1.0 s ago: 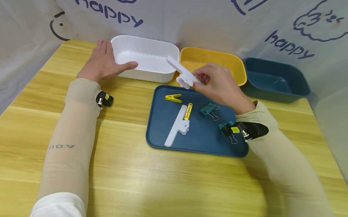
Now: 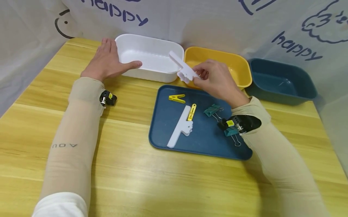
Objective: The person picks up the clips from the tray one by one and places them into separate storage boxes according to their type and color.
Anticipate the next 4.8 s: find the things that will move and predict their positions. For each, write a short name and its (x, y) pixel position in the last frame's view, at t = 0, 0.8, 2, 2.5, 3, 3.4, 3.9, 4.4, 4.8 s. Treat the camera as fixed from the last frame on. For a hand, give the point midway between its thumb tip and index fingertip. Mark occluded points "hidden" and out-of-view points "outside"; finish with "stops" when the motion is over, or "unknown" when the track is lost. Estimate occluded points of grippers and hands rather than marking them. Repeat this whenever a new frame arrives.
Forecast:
white plastic bag clip: (185, 69) (183, 65) (178, 59) (172, 58) (165, 57) (161, 57) (159, 58) (154, 59) hidden
right hand: (191, 78) (189, 75) (184, 69) (178, 67) (173, 66) (169, 65) (167, 65) (162, 63) unknown

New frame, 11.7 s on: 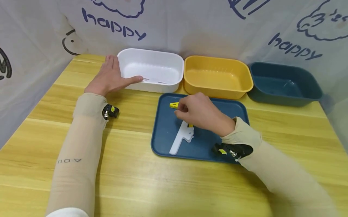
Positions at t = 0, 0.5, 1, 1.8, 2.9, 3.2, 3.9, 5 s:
right hand: (176, 114) (176, 133) (176, 142) (175, 143) (185, 143) (187, 142) (190, 137) (192, 134)

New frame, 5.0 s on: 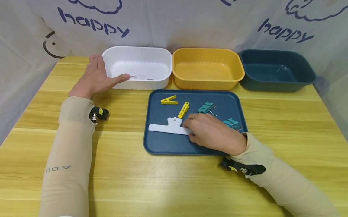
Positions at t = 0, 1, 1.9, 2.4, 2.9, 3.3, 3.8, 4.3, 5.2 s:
white plastic bag clip: (172, 128) (171, 126) (171, 122) (171, 118) (170, 111) (167, 106) (168, 98) (166, 92) (164, 76)
right hand: (184, 131) (184, 129) (184, 125) (184, 122) (184, 117) (181, 112) (181, 106) (179, 100) (176, 86)

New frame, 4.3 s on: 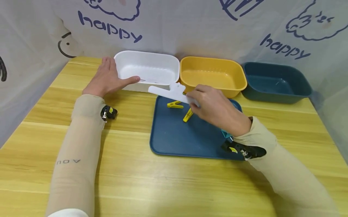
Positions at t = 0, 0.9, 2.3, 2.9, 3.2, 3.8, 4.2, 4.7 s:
white plastic bag clip: (175, 94) (174, 80) (167, 66) (161, 64) (158, 63) (153, 63) (153, 62) hidden
right hand: (187, 103) (185, 90) (177, 77) (172, 73) (170, 72) (164, 72) (162, 72) unknown

